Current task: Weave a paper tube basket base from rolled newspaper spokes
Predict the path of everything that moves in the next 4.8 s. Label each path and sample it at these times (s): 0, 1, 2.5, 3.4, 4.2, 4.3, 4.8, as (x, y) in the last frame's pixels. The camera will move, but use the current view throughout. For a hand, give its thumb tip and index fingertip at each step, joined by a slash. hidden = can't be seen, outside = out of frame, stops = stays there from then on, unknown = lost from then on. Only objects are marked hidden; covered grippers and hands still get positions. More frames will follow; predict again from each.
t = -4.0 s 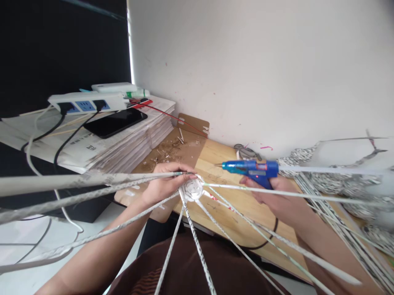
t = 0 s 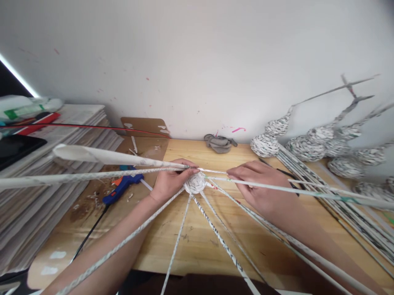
woven newspaper basket base with spokes: (195, 182) (200, 186) (200, 192) (203, 192) (204, 193) (204, 193) (204, 196)
thin rolled newspaper tube: (292, 181) (299, 191) (298, 201) (294, 214) (296, 212) (295, 212) (296, 216)
left hand: (198, 169)/(196, 168) (202, 175)/(202, 171) (206, 179)/(206, 177) (207, 179)/(207, 178) (209, 181)/(209, 180) (209, 181)/(209, 180) (205, 181)/(207, 183)
right hand: (236, 177)/(228, 176) (230, 182)/(224, 185) (217, 185)/(215, 189) (215, 184)/(215, 189) (217, 183)/(213, 186) (217, 184)/(213, 186) (211, 188)/(211, 182)

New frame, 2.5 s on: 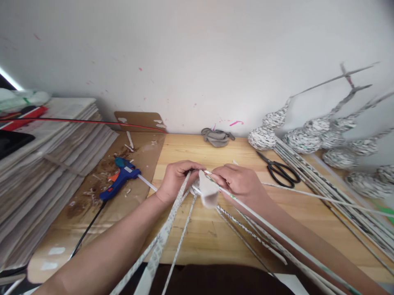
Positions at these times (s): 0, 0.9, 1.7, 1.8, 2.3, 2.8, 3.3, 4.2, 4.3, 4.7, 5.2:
woven newspaper basket base with spokes: (198, 185) (201, 185) (202, 186) (202, 187) (202, 189) (201, 189) (203, 190) (201, 191) (201, 191) (203, 193) (204, 196)
thin rolled newspaper tube: (294, 191) (290, 204) (292, 201) (292, 202) (292, 205) (292, 206) (294, 204) (296, 207) (297, 208) (300, 208) (300, 211)
left hand: (203, 172)/(204, 170) (205, 173)/(204, 172) (207, 175)/(207, 174) (207, 174)/(207, 174) (202, 175)/(205, 176) (202, 174)/(203, 175) (205, 177)/(206, 179) (207, 177)/(207, 177) (206, 177)/(207, 177) (208, 177)/(208, 178) (209, 184)/(210, 177)

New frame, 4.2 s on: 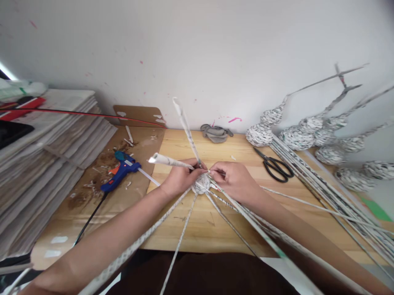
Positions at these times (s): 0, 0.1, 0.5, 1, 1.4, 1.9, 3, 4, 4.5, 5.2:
woven newspaper basket base with spokes: (201, 184) (201, 184) (202, 186) (203, 188) (200, 187) (197, 177) (201, 176) (205, 174) (205, 175) (208, 181)
thin rolled newspaper tube: (289, 197) (290, 198) (293, 198) (293, 201) (293, 202) (285, 174) (291, 167) (301, 145) (290, 127) (279, 122)
left hand: (206, 170)/(206, 171) (206, 170)/(206, 171) (207, 171)/(208, 171) (208, 177)/(209, 171) (207, 175)/(206, 176) (202, 164)/(198, 164) (206, 164)/(202, 161) (206, 163)/(200, 162) (206, 163)/(200, 163) (209, 170)/(204, 169)
right hand: (213, 174)/(210, 178) (212, 174)/(207, 176) (212, 175)/(211, 179) (213, 177)/(211, 180) (213, 177)/(214, 182) (236, 148)/(238, 159) (204, 165)/(207, 167) (211, 158)/(216, 155) (209, 163)/(208, 161) (211, 162)/(212, 155)

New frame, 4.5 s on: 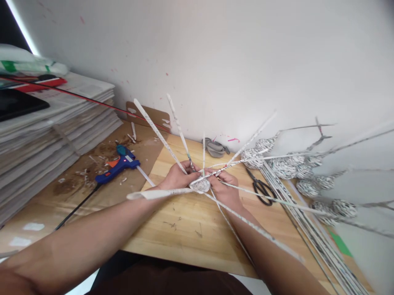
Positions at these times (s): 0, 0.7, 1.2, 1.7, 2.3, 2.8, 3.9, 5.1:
woven newspaper basket base with spokes: (201, 185) (202, 191) (203, 194) (203, 190) (203, 186) (203, 186) (199, 188) (202, 190)
thin rolled newspaper tube: (280, 157) (272, 151) (280, 142) (279, 171) (277, 167) (277, 176) (275, 180) (273, 183)
left hand: (204, 174)/(198, 172) (205, 181)/(201, 179) (206, 183)/(203, 180) (204, 179)/(205, 176) (202, 176)/(206, 175) (204, 176)/(203, 173) (201, 173)/(200, 174) (202, 178)/(202, 178)
right hand: (207, 174)/(205, 172) (209, 174)/(210, 168) (241, 161)/(241, 156) (224, 165)/(223, 159) (209, 170)/(209, 179) (207, 173)/(211, 175) (202, 178)/(205, 177) (204, 175)/(208, 179)

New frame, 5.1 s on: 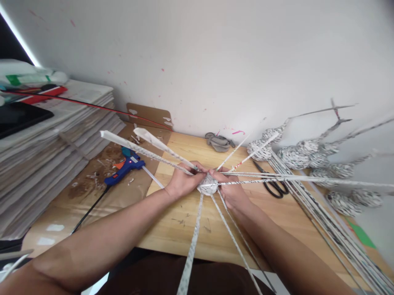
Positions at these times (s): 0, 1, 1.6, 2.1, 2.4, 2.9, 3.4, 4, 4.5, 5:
thin rolled newspaper tube: (283, 175) (283, 179) (286, 178) (291, 174) (288, 181) (289, 183) (294, 177) (290, 180) (291, 173) (290, 176)
left hand: (207, 174)/(207, 174) (209, 172)/(209, 173) (213, 177)/(208, 176) (210, 175)/(205, 177) (208, 172)/(205, 173) (209, 178)/(209, 166) (204, 171)/(203, 166) (211, 180)/(207, 174) stops

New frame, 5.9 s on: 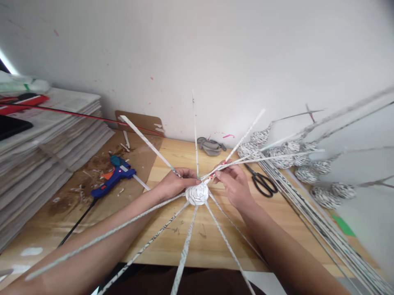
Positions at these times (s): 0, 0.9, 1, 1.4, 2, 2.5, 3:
woven newspaper basket base with spokes: (197, 193) (194, 193) (194, 192) (194, 191) (195, 193) (192, 189) (191, 180)
thin rolled newspaper tube: (274, 157) (277, 149) (272, 146) (267, 147) (265, 167) (262, 172) (253, 166)
left hand: (203, 182)/(198, 182) (202, 183)/(194, 181) (201, 182)/(194, 181) (200, 180)/(193, 178) (202, 183)/(198, 180) (199, 179)/(196, 177) (195, 171)/(192, 169)
right hand: (216, 172)/(220, 169) (265, 148)/(265, 153) (251, 153)/(252, 156) (209, 175)/(204, 175) (206, 180)/(209, 187) (219, 172)/(220, 176) (215, 194)/(212, 197)

